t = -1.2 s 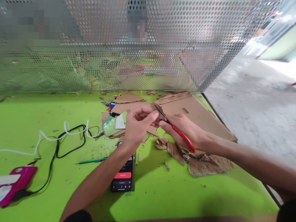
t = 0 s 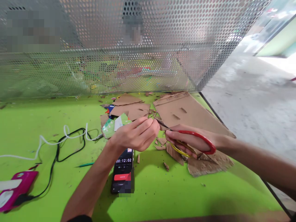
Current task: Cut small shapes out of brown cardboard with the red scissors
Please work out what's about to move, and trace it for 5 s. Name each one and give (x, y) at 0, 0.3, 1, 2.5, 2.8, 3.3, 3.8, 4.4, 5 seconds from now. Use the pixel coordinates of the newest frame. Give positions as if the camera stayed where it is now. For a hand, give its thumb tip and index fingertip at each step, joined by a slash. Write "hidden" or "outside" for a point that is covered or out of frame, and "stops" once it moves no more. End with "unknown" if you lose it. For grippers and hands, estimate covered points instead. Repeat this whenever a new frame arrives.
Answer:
scissors with red and yellow handles: (181, 137) (186, 138) (181, 131) (176, 131) (175, 131) (175, 131) (174, 130) (179, 129) (184, 135)
small brown cardboard cutout: (157, 122) (149, 114) (153, 117) (157, 117) (157, 117) (157, 117) (157, 117) (160, 117) (160, 120)
left hand: (155, 131)/(160, 135) (147, 120)/(150, 118) (155, 118)/(151, 115) (159, 119)/(155, 114) (158, 118)/(155, 114) (158, 118)/(155, 114) (159, 118)/(155, 114) (158, 121)/(161, 115) (152, 133)/(166, 133)
right hand: (163, 134)/(178, 143) (170, 134)/(176, 150) (163, 131)/(176, 133) (159, 127)/(170, 132) (161, 127)/(171, 133) (161, 126)/(171, 132) (161, 129)/(169, 133) (163, 125)/(175, 134) (166, 134)/(179, 142)

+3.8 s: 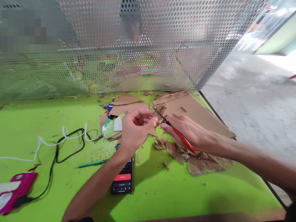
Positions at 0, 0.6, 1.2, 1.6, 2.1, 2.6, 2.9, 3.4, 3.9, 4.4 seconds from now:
scissors with red and yellow handles: (174, 129) (179, 129) (184, 135) (192, 132) (180, 120) (181, 118) (177, 118) (184, 117) stops
small brown cardboard cutout: (157, 117) (160, 116) (159, 120) (156, 118) (158, 118) (159, 118) (159, 119) (159, 118) (160, 121) (161, 121)
left hand: (159, 117)/(154, 114) (157, 121)/(160, 115) (152, 133)/(165, 133) (151, 124)/(155, 123) (155, 120)/(157, 116) (160, 123)/(155, 117) (157, 120)/(153, 115) (157, 120)/(153, 116) (157, 122)/(154, 117) (158, 123)/(155, 118)
right hand: (161, 128)/(169, 133) (163, 124)/(175, 134) (166, 134)/(179, 142) (179, 130)/(182, 142) (161, 123)/(161, 116) (163, 118)/(166, 118) (164, 118)/(167, 119) (166, 118)/(170, 116) (167, 119)/(169, 118) (167, 123)/(165, 118)

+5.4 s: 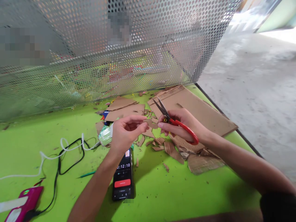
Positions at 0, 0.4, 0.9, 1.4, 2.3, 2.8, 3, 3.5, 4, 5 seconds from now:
scissors with red and yellow handles: (174, 123) (175, 123) (173, 131) (169, 132) (167, 129) (163, 135) (164, 137) (165, 137) (166, 136) (167, 135)
small brown cardboard cutout: (152, 124) (151, 122) (150, 125) (149, 124) (144, 120) (145, 119) (148, 121) (150, 122) stops
left hand: (149, 124)/(147, 119) (151, 126)/(146, 118) (149, 127)/(147, 117) (152, 128)/(149, 115) (147, 125)/(141, 115) (147, 123)/(142, 114) (149, 125)/(146, 116) (150, 127)/(147, 117) stops
right hand: (157, 127)/(160, 128) (158, 128)/(160, 128) (157, 135)/(163, 138) (153, 135)/(157, 136) (154, 129)/(159, 133) (150, 134)/(157, 137) (148, 137)/(155, 137) stops

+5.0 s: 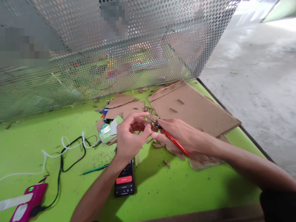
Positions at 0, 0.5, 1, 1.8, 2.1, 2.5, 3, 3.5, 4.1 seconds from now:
scissors with red and yellow handles: hidden hidden hidden (174, 126) (169, 127) (170, 127) (169, 123) (174, 119) (174, 119)
small brown cardboard cutout: (152, 120) (152, 120) (152, 119) (139, 116) (139, 115) (141, 115) (144, 116) stops
small brown cardboard cutout: (159, 145) (159, 145) (159, 145) (159, 145) (159, 145) (159, 145) (159, 145) (157, 146) (151, 140)
left hand: (150, 126)/(149, 115) (150, 125)/(149, 115) (152, 125)/(150, 114) (143, 118)/(135, 109) (144, 118)/(140, 111) (146, 119)/(142, 110) (148, 119)/(145, 110) (149, 118)/(144, 112) (147, 116)/(143, 109)
right hand: (148, 135)/(155, 133) (149, 135)/(155, 133) (149, 131)/(159, 135) (172, 122)/(174, 120) (174, 125)/(173, 123) (176, 126)/(173, 124) (172, 121)/(170, 120) (162, 146)/(162, 148) (159, 141)/(155, 143)

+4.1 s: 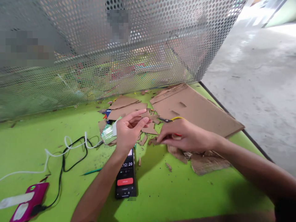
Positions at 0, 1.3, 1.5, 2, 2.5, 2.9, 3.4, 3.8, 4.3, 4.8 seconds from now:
small brown cardboard cutout: (148, 117) (160, 128) (160, 129) (158, 131) (161, 134) (160, 134) (160, 135) (160, 135) (160, 135) (156, 132)
small brown cardboard cutout: (155, 142) (172, 130) (172, 131) (171, 134) (175, 137) (174, 139) (173, 140) (172, 142) (175, 142) (173, 137)
left hand: (150, 118)/(146, 110) (165, 132)/(164, 122) (167, 134)/(163, 127) (160, 135)/(157, 126) (160, 140)/(154, 131) (162, 142)/(157, 129) (164, 143)/(158, 129) (162, 142)/(158, 131) (164, 142)/(158, 130) (156, 139)/(150, 128)
right hand: (162, 142)/(157, 145) (171, 127)/(166, 133) (176, 124)/(167, 135) (168, 137)/(165, 132) (172, 139)/(170, 136) (170, 139)/(168, 136) (170, 138)/(168, 135) (170, 138)/(168, 135) (169, 138)/(168, 135) (167, 139)/(169, 129)

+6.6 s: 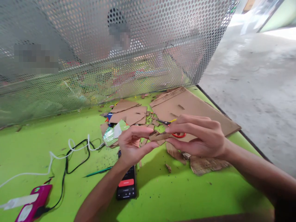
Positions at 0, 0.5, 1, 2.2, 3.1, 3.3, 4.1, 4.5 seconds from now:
scissors with red and yellow handles: (174, 128) (174, 128) (174, 128) (174, 128) (174, 128) (174, 128) (171, 128) (161, 124)
small brown cardboard cutout: (156, 135) (156, 135) (157, 133) (157, 134) (148, 123) (149, 123) (147, 120) (147, 120)
left hand: (159, 145)/(151, 130) (161, 143)/(153, 130) (159, 139)/(152, 130) (162, 140)/(153, 132) (146, 125)/(142, 119) (145, 125)/(142, 118) (144, 122)/(140, 118) (143, 121)/(140, 118)
right hand: (168, 136)/(166, 134) (167, 135)/(166, 133) (168, 135)/(165, 132) (170, 136)/(171, 133) (163, 157)/(162, 156) (162, 158)/(161, 156) (174, 128)/(169, 125) (158, 125)/(163, 123)

